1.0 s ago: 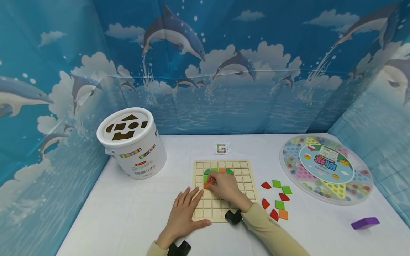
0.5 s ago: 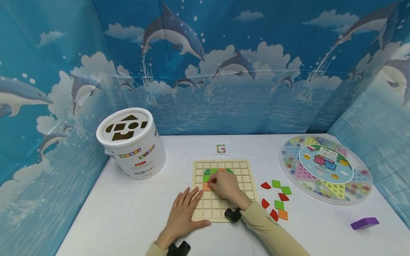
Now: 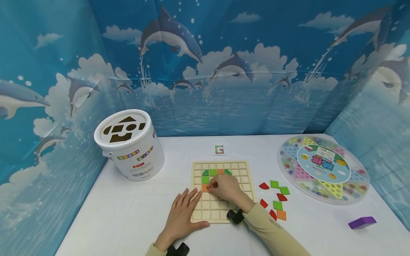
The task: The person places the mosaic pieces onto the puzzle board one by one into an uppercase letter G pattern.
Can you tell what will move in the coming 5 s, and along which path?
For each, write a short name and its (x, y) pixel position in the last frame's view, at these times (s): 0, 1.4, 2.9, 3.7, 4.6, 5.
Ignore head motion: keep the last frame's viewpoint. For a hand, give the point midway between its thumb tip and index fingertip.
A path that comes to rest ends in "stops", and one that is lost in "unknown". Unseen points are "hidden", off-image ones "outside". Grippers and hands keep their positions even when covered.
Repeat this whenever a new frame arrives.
green square tile: (274, 184) (275, 184) (272, 183) (235, 187) (207, 193) (205, 195)
right hand: (214, 189) (277, 186) (277, 184) (241, 188) (213, 193) (212, 194)

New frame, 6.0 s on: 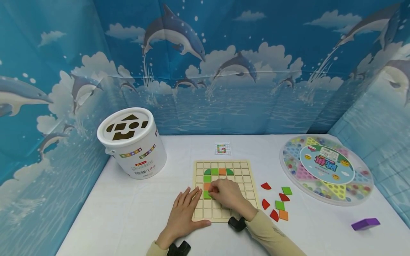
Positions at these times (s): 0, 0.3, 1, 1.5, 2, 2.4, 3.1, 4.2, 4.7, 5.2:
red quarter-circle tile: (266, 186) (266, 186) (268, 183) (268, 183) (265, 184) (245, 189) (208, 202) stops
right hand: (216, 194) (226, 192) (271, 185) (275, 186) (272, 186) (251, 191) (216, 203) stops

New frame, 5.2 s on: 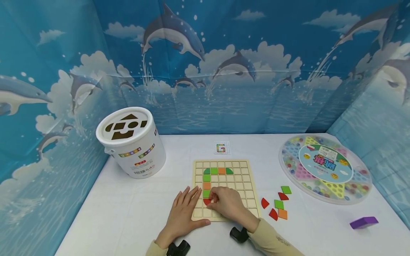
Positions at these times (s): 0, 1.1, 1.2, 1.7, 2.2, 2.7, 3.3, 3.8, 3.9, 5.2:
green square tile: (286, 190) (285, 188) (286, 189) (286, 190) (287, 191) (288, 191) (281, 185) (244, 194) (239, 195) (216, 202)
right hand: (215, 204) (286, 190) (289, 191) (292, 192) (293, 194) (294, 194) (284, 188) (251, 195) (246, 197) (222, 202)

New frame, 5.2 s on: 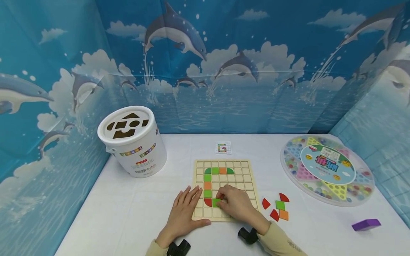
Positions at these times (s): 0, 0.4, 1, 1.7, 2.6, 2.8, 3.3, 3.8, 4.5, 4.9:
orange square tile: (284, 215) (284, 215) (284, 215) (284, 213) (285, 212) (287, 210) (264, 203) (231, 201) (226, 203) (226, 203)
right hand: (223, 202) (224, 201) (238, 199) (289, 213) (290, 214) (290, 212) (268, 205) (237, 203) stops

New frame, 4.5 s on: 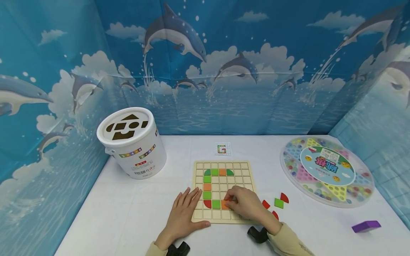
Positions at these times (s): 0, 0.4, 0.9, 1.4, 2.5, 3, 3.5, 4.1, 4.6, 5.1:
red quarter-circle tile: (284, 198) (284, 198) (284, 198) hidden (284, 196) (285, 195) (275, 193) (243, 202) (234, 203) (234, 204)
right hand: (231, 203) (234, 203) (242, 205) (272, 200) (288, 198) (288, 198) (277, 196) (248, 204) (241, 203) (239, 203)

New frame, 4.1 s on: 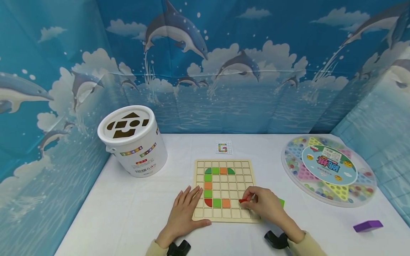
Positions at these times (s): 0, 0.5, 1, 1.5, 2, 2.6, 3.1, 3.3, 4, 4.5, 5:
red quarter-circle tile: (243, 201) (235, 202) stops
green square tile: (281, 203) (281, 203) (281, 203) (281, 203) (281, 202) (280, 201) (280, 201) (278, 198) (243, 189) (234, 192) (234, 195)
right hand: (249, 203) (242, 202) (240, 202) (240, 203) (257, 196) (282, 202) (281, 202) (280, 199) (250, 190) (241, 192) (241, 193)

